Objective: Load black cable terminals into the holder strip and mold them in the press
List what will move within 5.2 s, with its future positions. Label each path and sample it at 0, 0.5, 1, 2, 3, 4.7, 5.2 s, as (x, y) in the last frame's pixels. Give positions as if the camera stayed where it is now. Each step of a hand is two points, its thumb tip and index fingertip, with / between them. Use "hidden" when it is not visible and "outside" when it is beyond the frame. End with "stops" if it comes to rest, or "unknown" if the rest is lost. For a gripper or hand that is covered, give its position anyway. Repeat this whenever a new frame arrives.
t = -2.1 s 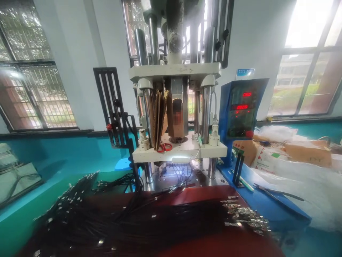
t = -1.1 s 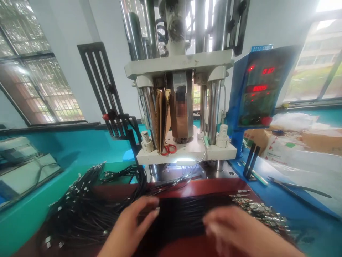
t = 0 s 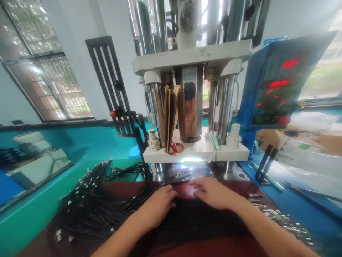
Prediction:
bunch of black cables with metal terminals: hidden (188, 193) (189, 192) (189, 197) (188, 193) (196, 196) (215, 208)
left hand: (173, 204)/(179, 200) (176, 192)/(178, 195) (176, 190)/(178, 193) (179, 201)/(180, 203) (177, 202)/(180, 197) (177, 219)/(178, 214) (216, 235)/(217, 236)
right hand: (196, 192)/(191, 187) (200, 196)/(200, 201) (202, 200)/(200, 194) (201, 197)/(202, 200) (199, 193)/(200, 198) (234, 199)/(224, 203) (239, 197)/(222, 192)

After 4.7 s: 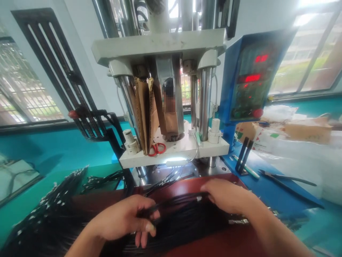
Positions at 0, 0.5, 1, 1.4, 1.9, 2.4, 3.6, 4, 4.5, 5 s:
bunch of black cables with metal terminals: (179, 199) (197, 210) (165, 211) (160, 205) (161, 204) (158, 197) (163, 198) (166, 197) (167, 195) (170, 190)
left hand: (156, 232)/(158, 225) (197, 243)/(198, 243) (166, 230)/(170, 227) (163, 223)/(167, 219) (167, 223)/(171, 218) (166, 225)/(168, 218) (168, 224)/(170, 217) (162, 217)/(167, 209) (160, 207)/(161, 203) (162, 200)/(163, 189)
right hand: (217, 196)/(207, 202) (221, 195)/(204, 192) outside (184, 206)/(178, 169) (187, 155)/(180, 157) (156, 160)/(157, 151) (155, 155)/(157, 155) (156, 156)/(165, 160) (156, 154)/(164, 159) (152, 162)/(160, 166)

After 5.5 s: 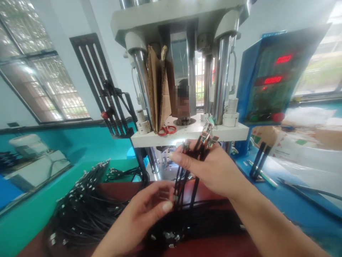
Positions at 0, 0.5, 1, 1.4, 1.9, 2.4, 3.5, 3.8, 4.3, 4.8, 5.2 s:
bunch of black cables with metal terminals: (185, 189) (188, 188) (184, 193) (199, 207) (199, 207) (202, 215) (195, 212) (197, 208) (197, 202) (196, 207) (198, 210)
metal holder strip: hidden hidden hidden hidden hidden hidden (221, 179) (207, 168) (210, 173) (204, 171) (203, 172)
left hand: (172, 203)/(175, 186) (178, 196)/(179, 200) (181, 211)/(186, 218) (199, 199)/(207, 204) (204, 197)/(209, 200) (210, 204)/(211, 202) (203, 199)/(201, 195) (206, 196)/(205, 193) (210, 187)/(208, 193) (210, 191)/(211, 197) (210, 193)/(211, 199)
right hand: (175, 155)/(178, 161) (177, 150)/(180, 158) (181, 150)/(186, 158) (190, 176)/(189, 180) (193, 178)/(188, 177) (189, 188)/(191, 200) (238, 191)/(225, 186) (214, 178)/(209, 166) (215, 170)/(208, 166) (211, 175)/(206, 167) (210, 178)/(205, 170)

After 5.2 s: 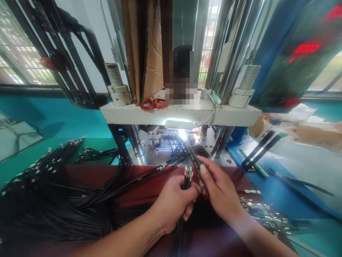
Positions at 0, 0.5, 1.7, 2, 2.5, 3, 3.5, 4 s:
left hand: (201, 187)/(201, 193) (195, 177)/(195, 177) (198, 183)/(195, 187) (199, 182)/(194, 189) (191, 172)/(192, 172) (195, 174)/(192, 184) (196, 176)/(192, 190) (187, 168)/(189, 170)
right hand: (203, 169)/(197, 159) (209, 162)/(202, 155) (202, 168)/(196, 161) (200, 172)/(194, 162) (207, 164)/(201, 156) (204, 167)/(197, 159) (200, 171)/(194, 163) (206, 165)/(199, 158)

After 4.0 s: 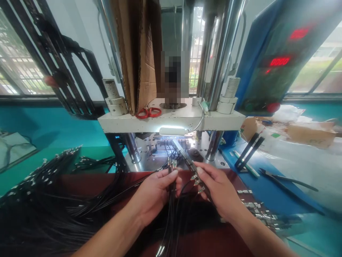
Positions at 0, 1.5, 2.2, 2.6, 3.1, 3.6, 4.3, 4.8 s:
metal holder strip: (191, 167) (184, 173) (191, 169) (189, 171) (186, 176) (186, 176) (187, 172) (186, 176)
left hand: (180, 172)/(182, 174) (183, 179)/(180, 188) (174, 168)/(181, 172) (177, 170)/(183, 175) (181, 176)/(178, 190) (179, 174)/(179, 183) (174, 169)/(173, 175) (173, 171)/(170, 182)
right hand: (198, 169)/(193, 162) (192, 175)/(186, 167) (198, 169)/(193, 163) (196, 171)/(190, 165) (193, 175)/(187, 168) (193, 176)/(187, 169) (196, 173)/(189, 168) (194, 177)/(188, 169)

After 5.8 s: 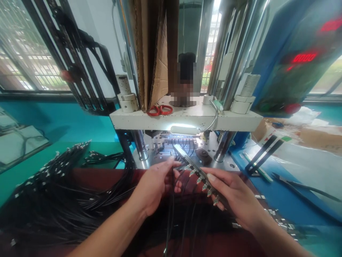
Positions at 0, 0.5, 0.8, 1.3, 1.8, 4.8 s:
bunch of black cables with metal terminals: (183, 212) (183, 211) (182, 211) (182, 213) (183, 213) (186, 165)
left hand: (177, 160)/(182, 166) (181, 167)/(184, 173) (182, 169)/(185, 174) (181, 167)/(180, 179) (173, 165)/(170, 165) (195, 166)/(196, 170)
right hand: (208, 175)/(199, 167) (207, 176)/(198, 169) (206, 177)/(197, 170) (205, 180)/(195, 171) (203, 186)/(197, 172) unknown

